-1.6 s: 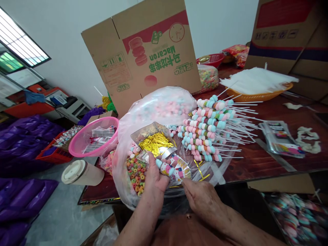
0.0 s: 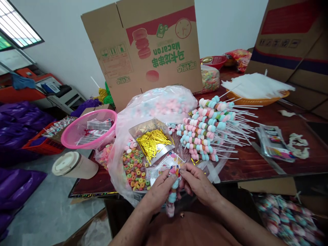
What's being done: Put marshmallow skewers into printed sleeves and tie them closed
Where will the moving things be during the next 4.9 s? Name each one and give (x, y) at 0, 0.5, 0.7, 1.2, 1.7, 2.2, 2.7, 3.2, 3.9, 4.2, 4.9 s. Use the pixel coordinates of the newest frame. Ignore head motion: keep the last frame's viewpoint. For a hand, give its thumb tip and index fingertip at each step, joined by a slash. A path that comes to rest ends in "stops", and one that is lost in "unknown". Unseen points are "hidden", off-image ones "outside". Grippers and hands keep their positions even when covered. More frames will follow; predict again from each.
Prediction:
marshmallow skewer: (173, 188) (163, 191) (162, 189) (159, 202) (157, 203) (176, 193) (164, 185) (168, 189) (171, 197) (170, 197) (172, 204)
printed clear sleeve: (174, 184) (168, 180) (166, 175) (159, 202) (157, 203) (176, 193) (164, 184) (169, 187) (171, 195) (170, 195) (172, 204)
gold twist tie: hidden hidden hidden hidden hidden hidden (178, 167) (172, 173) (174, 176) (179, 178) (180, 183)
left hand: (178, 174)/(180, 177) (174, 176)/(173, 183) (172, 175)/(172, 180) (172, 178)/(174, 182) (175, 187)/(169, 196) (172, 190)/(176, 188) (170, 170)/(171, 171) (172, 174)/(174, 180) (176, 177)/(178, 185) (174, 175)/(177, 180) (177, 188)/(183, 169)
right hand: (178, 169)/(180, 176) (183, 156)/(183, 163) (175, 168)/(174, 166) (171, 173)/(170, 174) (173, 186)/(166, 182) (184, 187)/(187, 196) (184, 170)/(179, 172) (174, 173)/(176, 153) (178, 179)/(177, 185) (178, 179)/(175, 181) (178, 191)/(179, 200)

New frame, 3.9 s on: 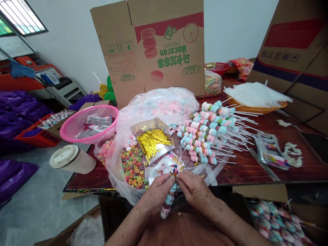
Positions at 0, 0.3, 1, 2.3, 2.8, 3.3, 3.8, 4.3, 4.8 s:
marshmallow skewer: (170, 196) (169, 197) (172, 202) (165, 156) (231, 193) outside hidden hidden hidden
printed clear sleeve: (171, 194) (170, 195) (172, 202) (165, 156) (231, 193) outside hidden hidden hidden
gold twist tie: (175, 176) (179, 178) (181, 183) hidden hidden hidden hidden hidden hidden
left hand: (177, 177)/(178, 185) (175, 174)/(177, 180) (178, 187)/(183, 170) unknown
right hand: (178, 179)/(177, 185) (178, 179)/(175, 181) (179, 190)/(179, 199) (164, 175)/(169, 181) unknown

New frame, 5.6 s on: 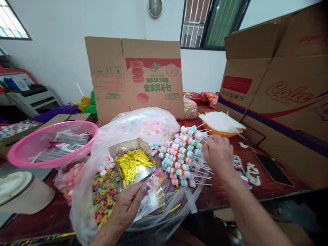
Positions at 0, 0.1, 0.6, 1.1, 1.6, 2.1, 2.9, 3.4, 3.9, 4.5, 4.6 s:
printed clear sleeve: (152, 186) (149, 189) (144, 198) (147, 201) (149, 198) (143, 177) (146, 186) (145, 182) (145, 180) (146, 182) (147, 183)
marshmallow skewer: (194, 135) (192, 135) (177, 180) (179, 187) (174, 192) (159, 191) (151, 191) (152, 188) (153, 190) stops
left hand: (145, 192)/(149, 194) (141, 192)/(147, 188) (138, 193)/(146, 188) (144, 196)/(149, 198) (150, 189)/(145, 200) (140, 168)/(144, 161) (133, 165)/(148, 174) (136, 163)/(141, 163) (136, 165)/(145, 168) (141, 166)/(148, 173) (143, 166)/(149, 173)
right hand: (200, 146)/(200, 151) (208, 142)/(207, 145) (208, 184)/(197, 180) (213, 190)/(202, 186) (203, 197)/(192, 194) (180, 207)/(177, 216) (165, 215)/(164, 228) (171, 212)/(166, 214) (178, 211)/(170, 205) (171, 216)/(164, 218) (172, 214)/(166, 216)

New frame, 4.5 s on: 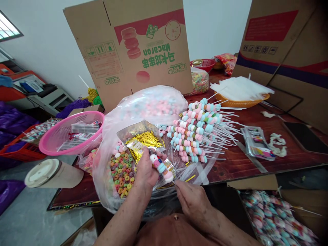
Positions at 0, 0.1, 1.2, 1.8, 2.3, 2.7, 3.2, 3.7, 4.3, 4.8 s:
printed clear sleeve: (154, 160) (155, 160) (164, 165) (158, 163) (156, 166) (156, 166) (164, 167) (168, 158) (162, 184) (162, 191)
marshmallow skewer: (161, 168) (162, 167) (164, 165) (156, 161) (151, 164) (151, 164) (161, 164) (167, 156) (162, 186) (161, 194)
left hand: (147, 146)/(154, 151) (149, 145)/(155, 152) (164, 147)/(164, 149) (161, 153)/(165, 160) (133, 150)/(143, 152) (132, 149)/(142, 152) (160, 155)/(166, 162) (173, 187)/(174, 178) (167, 179)/(168, 186) (170, 179)/(171, 185)
right hand: (180, 188)/(174, 189) (181, 186)/(176, 187) (175, 177)/(178, 189) (173, 179)/(174, 191) (175, 187)/(175, 196) (173, 189)/(173, 199) (173, 178)/(172, 187) (179, 173)/(178, 181) (177, 164)/(175, 166) (168, 175)/(170, 181)

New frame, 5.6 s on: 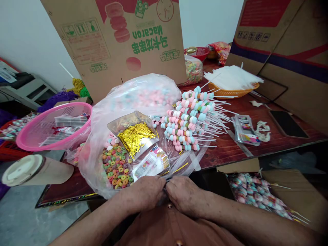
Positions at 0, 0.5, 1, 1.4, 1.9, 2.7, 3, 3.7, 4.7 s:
printed clear sleeve: (164, 189) (146, 182) (154, 187) (151, 192) (151, 184) (156, 152) (133, 141) hidden hidden
marshmallow skewer: (164, 189) (146, 184) (153, 190) (151, 195) (151, 187) (156, 152) (133, 141) hidden hidden
gold twist tie: (181, 168) (180, 166) (155, 169) (144, 171) (149, 162) hidden hidden hidden hidden
printed clear sleeve: hidden hidden hidden hidden hidden hidden hidden (161, 158) (152, 155)
left hand: (168, 193)/(164, 195) (154, 164)/(154, 167) (158, 170)/(159, 171) (154, 171)/(156, 181) (155, 165)/(153, 158) (152, 167)/(159, 170) (147, 161)/(151, 170) (155, 162)/(154, 158) (152, 154)/(152, 152)
right hand: (168, 193)/(169, 198) (184, 166)/(183, 170) (162, 171)/(162, 175) (156, 174)/(158, 175) (155, 165)/(161, 174) (151, 170)/(157, 178) (150, 172)/(155, 176) unknown

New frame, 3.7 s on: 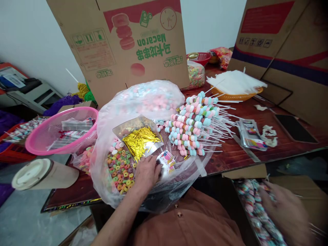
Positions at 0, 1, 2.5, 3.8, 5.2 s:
printed clear sleeve: (166, 163) (158, 160) (161, 162) (155, 155) (155, 164)
marshmallow skewer: hidden hidden (193, 139) (152, 155) (148, 164)
left hand: (161, 167)/(160, 163) (158, 159)/(158, 157) (154, 159)/(159, 154) (148, 138)/(152, 141) (132, 145)/(138, 146)

